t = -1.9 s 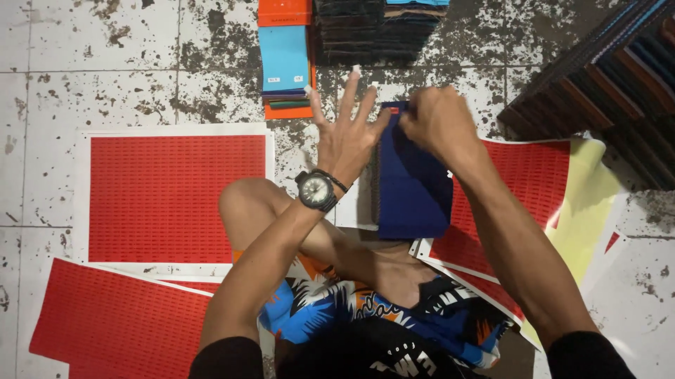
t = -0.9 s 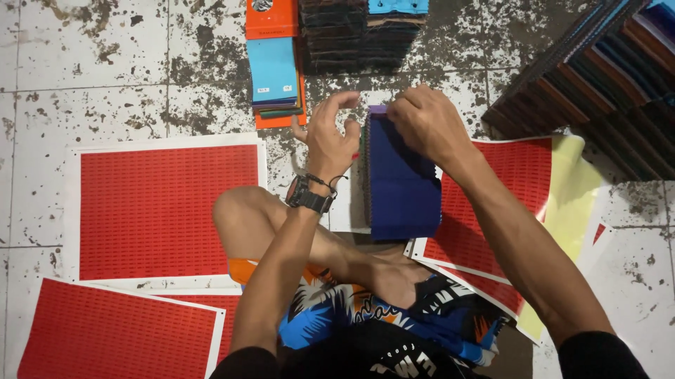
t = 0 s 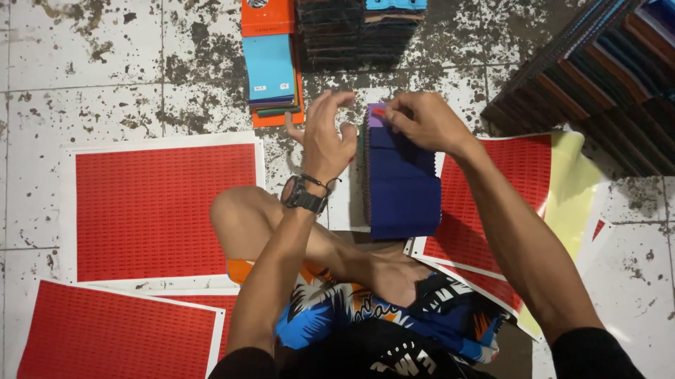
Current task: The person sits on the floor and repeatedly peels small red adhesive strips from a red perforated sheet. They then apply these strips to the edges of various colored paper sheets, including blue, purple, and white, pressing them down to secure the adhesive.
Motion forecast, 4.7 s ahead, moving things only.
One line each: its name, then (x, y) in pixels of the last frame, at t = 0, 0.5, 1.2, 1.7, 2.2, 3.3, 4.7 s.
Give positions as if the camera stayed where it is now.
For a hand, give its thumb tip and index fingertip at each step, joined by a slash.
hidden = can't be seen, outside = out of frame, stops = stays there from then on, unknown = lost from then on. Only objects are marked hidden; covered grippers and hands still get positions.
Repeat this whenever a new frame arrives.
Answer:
small red sticker: hidden hidden hidden (362, 107) (381, 118) (378, 111) hidden
left hand: (342, 131)/(353, 95) (341, 129)/(363, 113) (353, 121)/(376, 110) (340, 116)/(347, 80) (355, 125)/(368, 85) (360, 118)/(371, 116) (345, 125)/(364, 117)
right hand: (389, 117)/(387, 120) (385, 115)/(386, 117) (388, 108)/(392, 100) (401, 132)/(405, 138) (389, 128)/(385, 129) (388, 115)/(390, 105) (390, 116)/(389, 124)

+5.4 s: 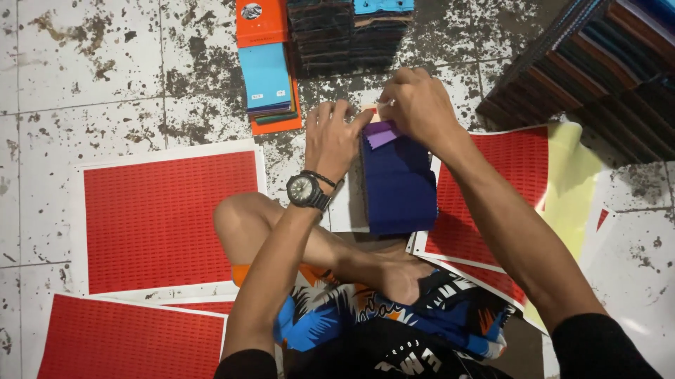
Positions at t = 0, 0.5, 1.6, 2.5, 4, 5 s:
left hand: (358, 119)/(366, 111) (347, 115)/(361, 100) (347, 113)/(357, 110) (351, 120)/(367, 111) (336, 92)/(341, 86) (347, 124)/(365, 111)
right hand: (384, 107)/(386, 101) (391, 109)/(399, 117) (382, 115)/(377, 118) (387, 102)/(385, 103) (391, 122)/(389, 124) (386, 107)/(389, 100)

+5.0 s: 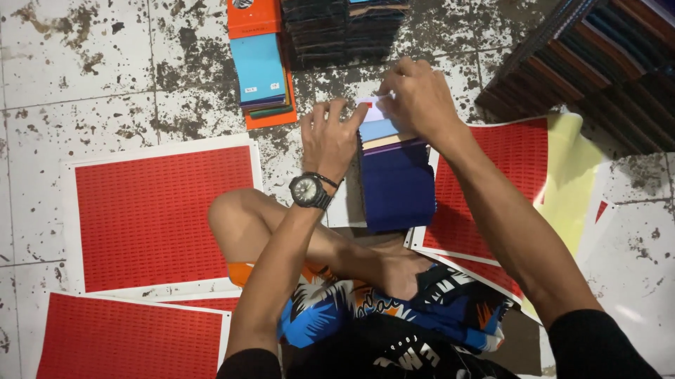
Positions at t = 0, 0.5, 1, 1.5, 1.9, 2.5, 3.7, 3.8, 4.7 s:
red sticker sheet with exposed yellow backing: (510, 194) (510, 194) (510, 194) (510, 194) (510, 194) (510, 194) (522, 203) (522, 206) (529, 209)
left hand: (341, 117)/(360, 103) (341, 118)/(356, 95) (345, 125)/(359, 116) (360, 125)/(367, 119) (363, 129)/(370, 117) (374, 176)/(351, 145) (509, 246)/(530, 218) (512, 249)/(537, 220) (549, 221)/(544, 217)
right hand: (382, 98)/(385, 91) (388, 121)/(391, 120) (389, 111)/(379, 90) (414, 170)/(403, 170) (403, 234)/(397, 226) (419, 169)/(437, 140) (523, 235)/(536, 230) (523, 234)/(537, 229) (546, 240)/(555, 219)

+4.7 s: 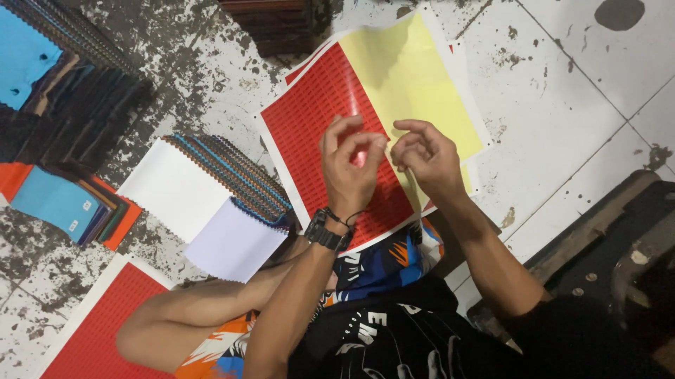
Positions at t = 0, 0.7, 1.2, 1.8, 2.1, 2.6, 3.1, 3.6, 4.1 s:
left hand: (383, 141)/(379, 138) (377, 138)/(375, 136) (374, 135)/(364, 93) (390, 146)/(347, 86) (375, 128)/(329, 85) (370, 122)/(346, 78) (362, 116)/(318, 74) (359, 118)/(334, 64) (351, 116)/(312, 78)
right hand: (402, 151)/(395, 127) (392, 139)/(387, 139) (381, 144)/(392, 133) (403, 133)/(400, 127) (386, 138)/(395, 127) (386, 131)/(390, 130) (373, 127)/(385, 120) (381, 123)/(384, 125) (365, 121)/(379, 113)

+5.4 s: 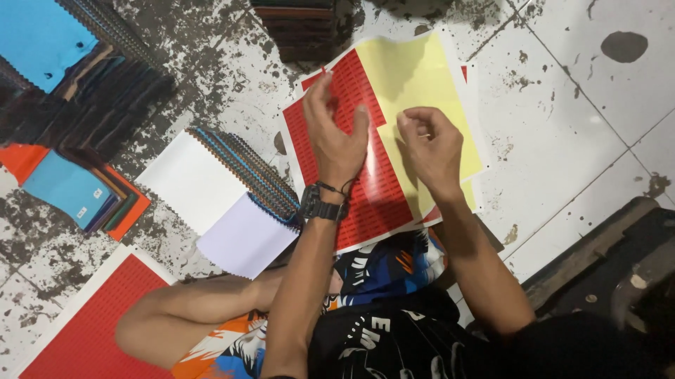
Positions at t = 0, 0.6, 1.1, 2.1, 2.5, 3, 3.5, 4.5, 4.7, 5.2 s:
fabric swatch book: (223, 202) (223, 202) (223, 202) (223, 202) (223, 202) (223, 202) (231, 205) (226, 213) (229, 209) (238, 205)
small red sticker: hidden hidden hidden (150, 212) (163, 176) (158, 175) (160, 174) hidden hidden hidden
small red sticker: hidden hidden hidden hidden hidden hidden hidden (159, 187) (163, 177) (170, 170)
left hand: (360, 106)/(327, 76) (370, 116)/(340, 65) (336, 77)/(313, 58) (97, 223)/(147, 208) (105, 217)/(111, 189) (158, 206)/(151, 188) (166, 192)/(160, 175) (150, 205)/(119, 175) (153, 203)/(120, 177) (149, 206)/(162, 179)
right hand: (402, 117)/(408, 114) (379, 125)/(385, 127) (389, 127)/(389, 128) (166, 206)/(159, 206) (174, 173)/(179, 170) (166, 165)/(177, 170) (169, 151)/(163, 141) (172, 180)/(176, 175) (171, 174)/(179, 170) (181, 166)/(188, 163)

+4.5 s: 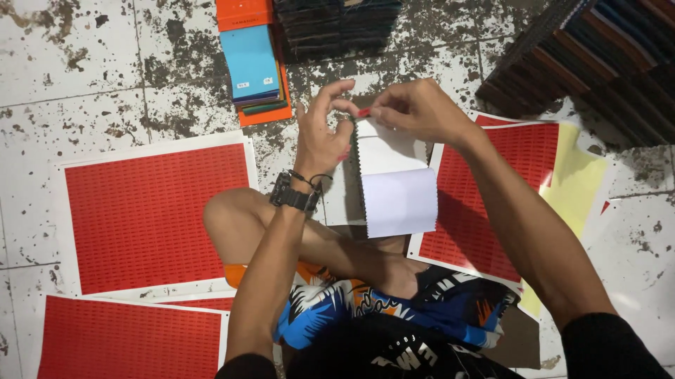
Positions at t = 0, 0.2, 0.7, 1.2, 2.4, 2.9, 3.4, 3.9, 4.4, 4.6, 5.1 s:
left hand: (344, 120)/(351, 83) (342, 120)/(343, 84) (330, 120)/(356, 109) (331, 118)/(354, 101) (343, 112)/(343, 78) (328, 118)/(343, 102) (341, 117)/(363, 103) (332, 110)/(344, 93) (362, 77)/(367, 70) (339, 76)/(342, 67) (334, 95)/(335, 78)
right hand: (379, 115)/(378, 114) (377, 110)/(378, 111) (377, 110)/(378, 111) (371, 98)/(375, 97) (373, 117)/(370, 120) (375, 107)/(375, 115) (371, 107)/(386, 111) (375, 104)/(380, 99) (374, 120)/(372, 124) (383, 115)/(381, 120) (376, 107)/(376, 102)

